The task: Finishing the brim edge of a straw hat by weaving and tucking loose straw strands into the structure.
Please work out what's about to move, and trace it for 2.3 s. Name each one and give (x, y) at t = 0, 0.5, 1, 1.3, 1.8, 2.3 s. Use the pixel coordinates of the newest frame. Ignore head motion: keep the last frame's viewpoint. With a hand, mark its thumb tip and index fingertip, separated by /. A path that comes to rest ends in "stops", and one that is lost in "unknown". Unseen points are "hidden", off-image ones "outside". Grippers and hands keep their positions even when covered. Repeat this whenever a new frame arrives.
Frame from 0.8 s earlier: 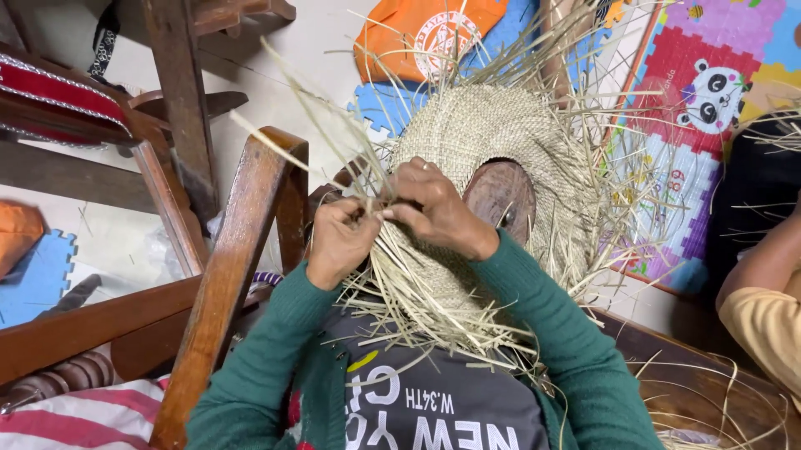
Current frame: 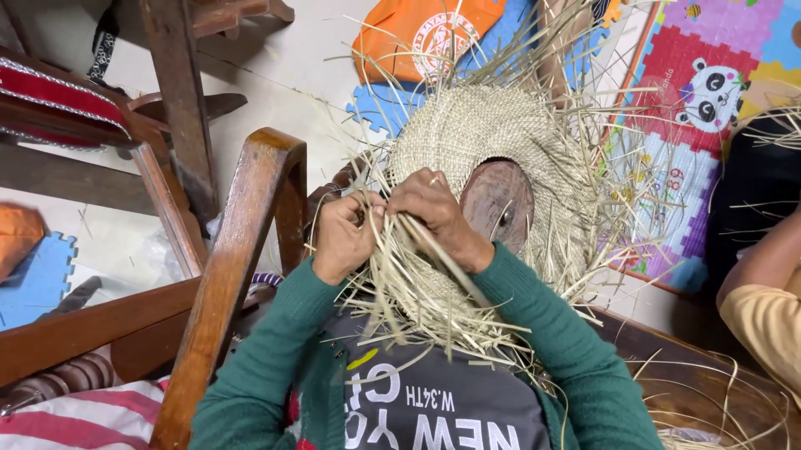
left hand: (376, 209)/(384, 209) (384, 209)/(384, 214) (392, 211)/(392, 224) (381, 207)/(382, 214) (391, 212)/(395, 214) (397, 202)/(394, 207)
right hand: (389, 214)/(386, 214) (385, 205)/(389, 204) (381, 191)/(387, 187) (387, 205)/(392, 204) (404, 196)/(404, 201) (396, 202)/(397, 195)

